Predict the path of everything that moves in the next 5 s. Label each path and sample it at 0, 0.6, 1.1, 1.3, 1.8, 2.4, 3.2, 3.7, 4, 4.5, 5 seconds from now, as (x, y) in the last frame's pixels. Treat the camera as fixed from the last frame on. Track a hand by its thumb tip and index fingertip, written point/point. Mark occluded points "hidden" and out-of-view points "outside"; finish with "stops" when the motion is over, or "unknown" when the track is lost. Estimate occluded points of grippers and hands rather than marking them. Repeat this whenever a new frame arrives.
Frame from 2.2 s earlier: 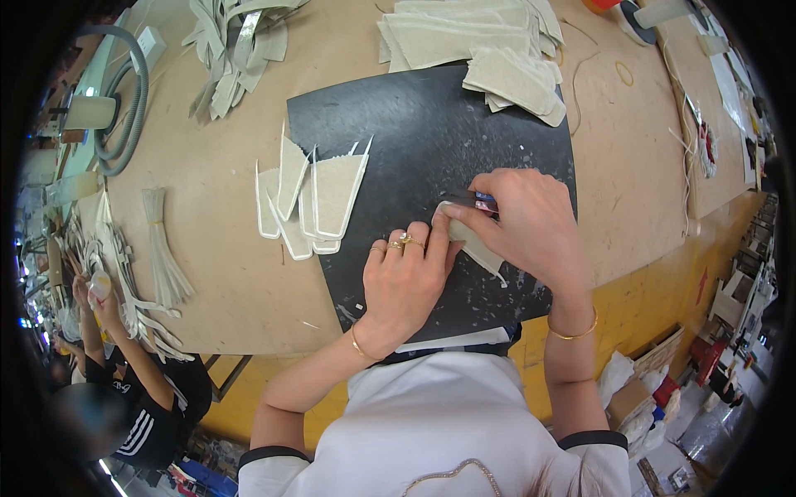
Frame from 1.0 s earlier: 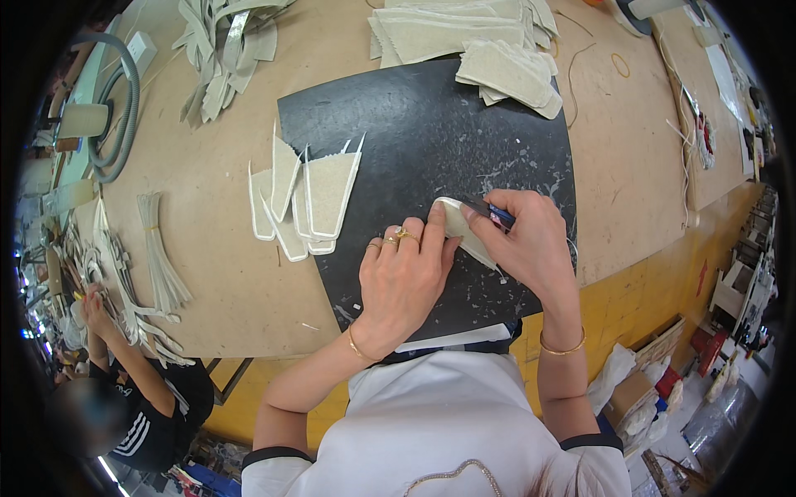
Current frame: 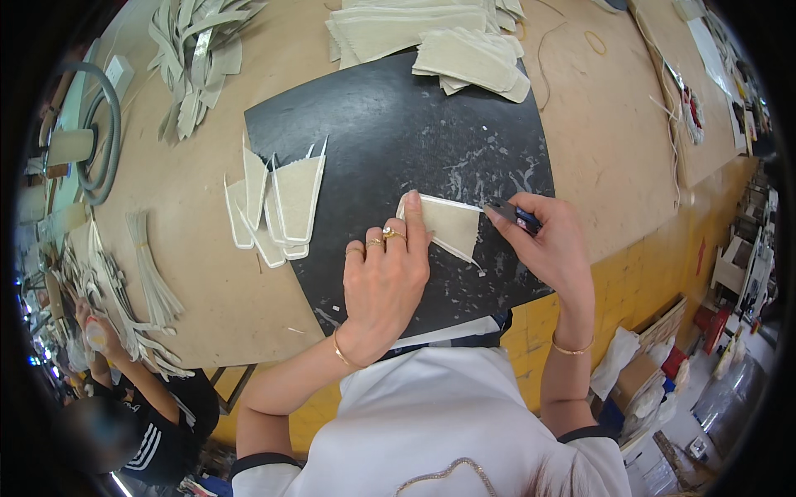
blue thread snips: (517, 216) (508, 218) (504, 216) (504, 217) (535, 215) (491, 218) (517, 200) (496, 185) (503, 146) (497, 148) (645, 335)
beige tapered fabric piece: (445, 225) (444, 224) (438, 220) (437, 220) (429, 224) (406, 226) (384, 275) (308, 234) (255, 204) stops
beige tapered fabric piece: (465, 58) (465, 58) (465, 58) (465, 58) (465, 58) (465, 58) (465, 58) (465, 58) (465, 57) (332, 35) (452, 216)
thin white tape strip: (479, 209) (473, 208) (471, 207) (471, 208) (494, 213) (555, 207) (487, 185) (460, 179) (473, 144) (471, 146) (602, 314)
left hand: (415, 235)/(411, 192) (414, 238)/(406, 195) (465, 262)/(460, 206) (424, 243)/(403, 191) (461, 267)/(456, 203) (432, 254)/(411, 204) (397, 276)/(367, 226) (368, 134)/(366, 97) (463, 99)/(467, 82) (323, 30)/(329, 30) (471, 274)/(470, 233)
right hand: (493, 216)/(508, 222) (492, 222)/(505, 227) (494, 220)/(505, 227) (490, 218)/(506, 226) (517, 218)/(535, 229) (471, 226)/(477, 194) (497, 203)/(522, 174) (493, 194)/(500, 177) (508, 155)/(513, 138) (494, 151)/(504, 137) (623, 348)/(634, 342)

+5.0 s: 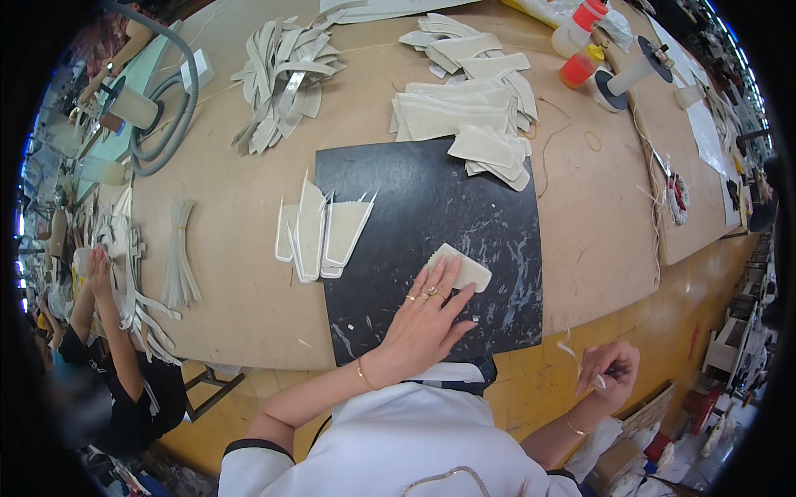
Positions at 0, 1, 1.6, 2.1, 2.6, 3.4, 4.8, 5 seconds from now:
blue thread snips: (612, 370) (482, 343) (498, 353) (472, 325) (468, 280) (463, 280) (501, 292) (500, 292)
beige tapered fabric piece: (459, 270) (455, 269) (449, 290) (435, 294) (435, 294) (435, 294) (449, 294) (449, 295)
thin white tape strip: (573, 354) (437, 350) (468, 365) (435, 330) (434, 273) (432, 273) (462, 283) (462, 283)
left hand: (467, 320)/(471, 286) (426, 354)/(421, 348) (436, 340)/(440, 293) (427, 338)/(430, 326) (416, 274)/(411, 268) (413, 271)/(407, 256) (422, 315)/(434, 275) (416, 321)/(436, 274)
right hand: (591, 381)/(602, 378) (442, 353)/(438, 342) (465, 366)/(464, 355) (440, 335)/(445, 329) (449, 278)/(466, 291) (446, 277)/(463, 288) (483, 293)/(497, 295) (483, 290)/(495, 295)

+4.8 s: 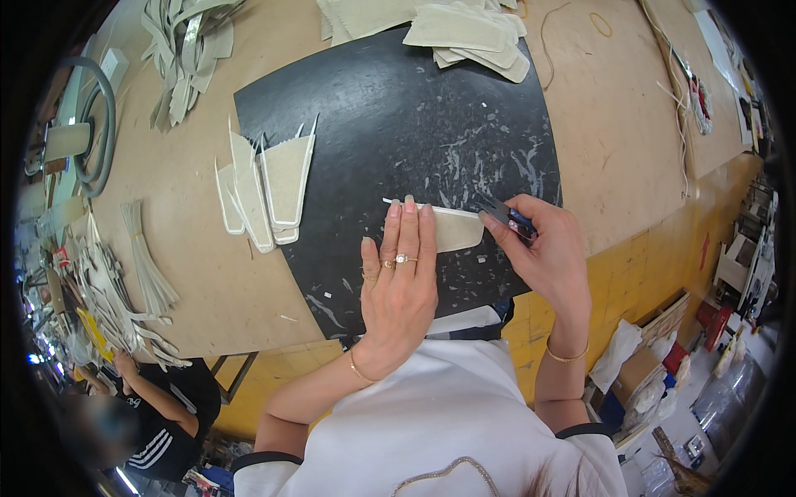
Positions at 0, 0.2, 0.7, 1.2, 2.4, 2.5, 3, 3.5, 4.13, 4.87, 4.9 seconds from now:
blue thread snips: (510, 217) (508, 218) (505, 219) (577, 210) (494, 166) (488, 171) (486, 196) (491, 196) (484, 189) (484, 200) (484, 199)
beige tapered fabric piece: (444, 229) (444, 229) (438, 230) (419, 204) (416, 200) (416, 201) (419, 202) (417, 204) (420, 203) (420, 210) (419, 210)
thin white tape strip: (458, 211) (458, 212) (451, 211) (504, 187) (447, 165) (449, 171) (448, 179) (465, 180) (446, 176) (446, 183) (445, 183)
left hand: (415, 259)/(419, 208) (410, 265)/(422, 207) (416, 258)/(464, 216) (403, 240)/(434, 184) (395, 226)/(424, 171) (397, 229)/(424, 173) (402, 235)/(419, 176) (402, 232)/(420, 176) (406, 231)/(421, 178) (398, 238)/(425, 182) (398, 238)/(425, 182)
right hand: (488, 223)/(505, 222) (487, 218)/(503, 222) (483, 218)/(503, 221) (553, 210)/(564, 214) (457, 158)/(483, 183) (457, 164)/(489, 196) (463, 192)/(473, 215) (452, 192)/(478, 201) (466, 188)/(481, 208) (459, 194)/(481, 217) (460, 193)/(481, 216)

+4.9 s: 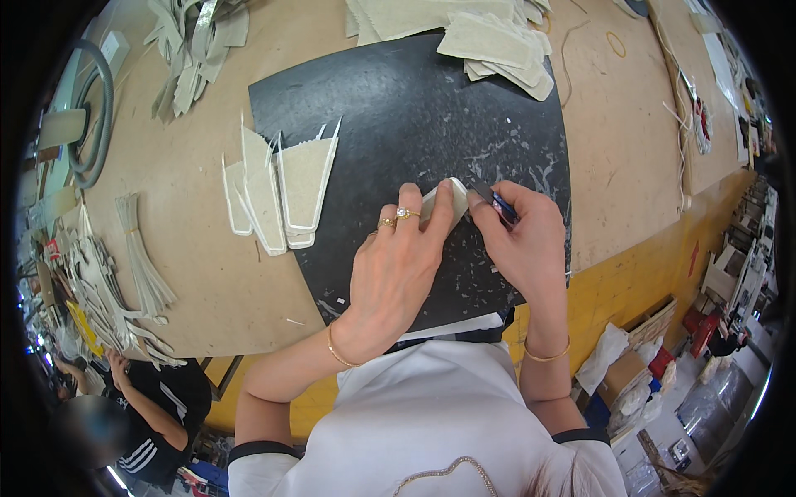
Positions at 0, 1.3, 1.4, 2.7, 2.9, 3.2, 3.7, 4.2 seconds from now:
blue thread snips: (498, 204) (484, 208) (485, 208) (489, 179) (475, 169) (464, 168) (475, 162) (473, 163)
thin white tape strip: (460, 185) (459, 188) (459, 189) (468, 181) (436, 173) (430, 173) (435, 172) (438, 170)
left hand: (410, 237)/(442, 184) (409, 232)/(446, 188) (410, 233)/(446, 190) (439, 238)/(426, 199) (437, 240)/(437, 201) (436, 241)/(437, 203) (435, 243)/(437, 202) (426, 241)/(426, 183)
right hand: (475, 197)/(493, 220) (470, 202)/(485, 221) (473, 209)/(485, 225) (452, 180)/(473, 176) (451, 174)/(470, 169) (447, 173)/(464, 166) (454, 168)/(473, 162) (457, 171)/(471, 165)

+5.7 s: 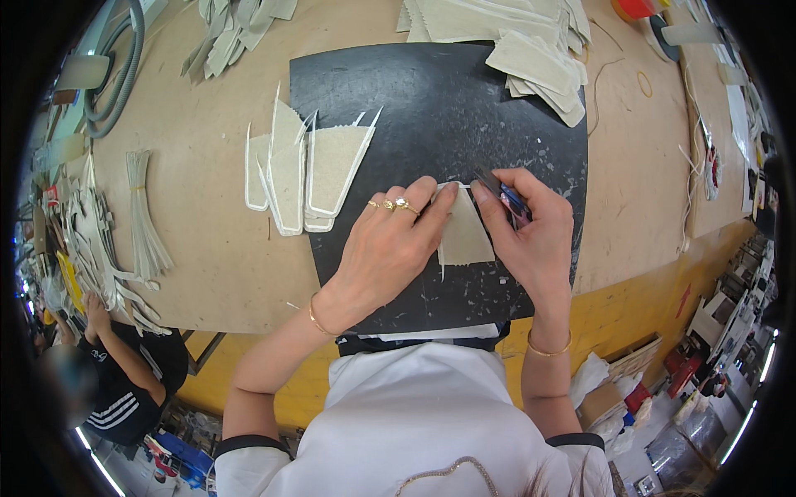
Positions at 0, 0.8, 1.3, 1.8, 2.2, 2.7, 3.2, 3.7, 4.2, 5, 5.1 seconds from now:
blue thread snips: (507, 198) (476, 241) (473, 241) (647, 240) (488, 201) (511, 211) (522, 253) (489, 175) (494, 186) (503, 193) (503, 192)
beige tapered fabric piece: (461, 229) (457, 228) (455, 229) (450, 209) (445, 211) (456, 214) (464, 208) (453, 208) (448, 210) stops
thin white tape strip: (464, 185) (465, 193) (467, 196) (521, 225) (471, 199) (500, 223) (482, 231) (500, 229) (468, 191) stops
left hand: (433, 223)/(452, 188) (426, 221)/(446, 184) (421, 218)/(453, 186) (431, 244)/(420, 194) (445, 257)/(439, 200) (446, 257)/(444, 203) (447, 245)/(455, 199) (445, 234)/(464, 193) (444, 253)/(438, 200) (445, 234)/(427, 192) (451, 234)/(437, 193)
right hand: (479, 193)/(489, 184) (475, 244)/(469, 206) (484, 244)/(466, 205) (620, 222)/(630, 212) (471, 207)/(490, 193) (486, 218)/(509, 206) (492, 259)/(514, 248) (438, 169)/(473, 202) (463, 191)/(480, 199) (478, 194)/(500, 204) (479, 193)/(498, 203)

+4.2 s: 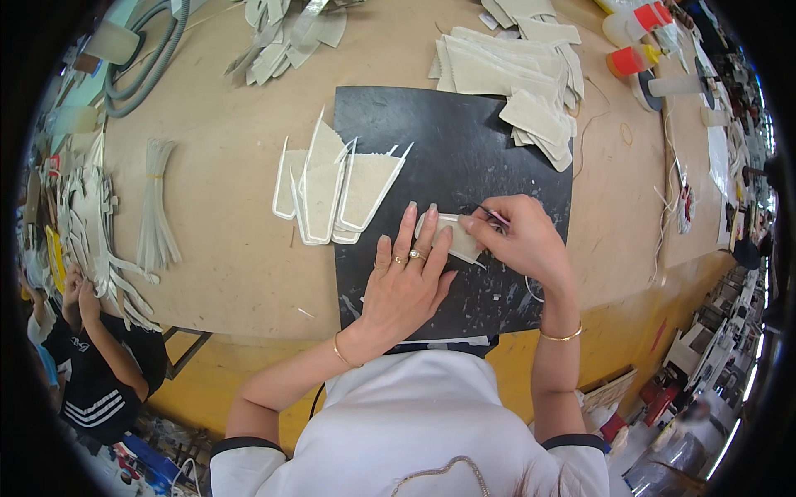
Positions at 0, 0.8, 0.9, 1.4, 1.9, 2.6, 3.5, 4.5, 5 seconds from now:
blue thread snips: (493, 217) (499, 223) (499, 223) (507, 220) (519, 225) (545, 230) (488, 238) (516, 256) (541, 238)
beige tapered fabric piece: (450, 236) (444, 239) (443, 239) (445, 230) (445, 234) (444, 229) (433, 238) (355, 204) (345, 193)
thin white tape strip: (470, 220) (472, 221) (472, 220) (474, 217) (486, 220) (507, 223) (550, 233) (512, 221) (511, 220)
left hand: (443, 274)/(443, 227) (446, 257)/(435, 219) (450, 257)/(443, 220) (463, 258)/(457, 217) (471, 263)/(465, 220) (480, 259)/(483, 219) (445, 262)/(459, 228) (357, 213)/(327, 184) (437, 175)/(439, 147)
right hand: (467, 220)/(479, 228) (479, 223)/(495, 233) (479, 223)/(494, 232) (486, 220)/(502, 231) (495, 221)/(511, 230) (520, 226)/(535, 240) (486, 246)/(500, 225) (498, 244)/(525, 225) (528, 228)/(541, 216)

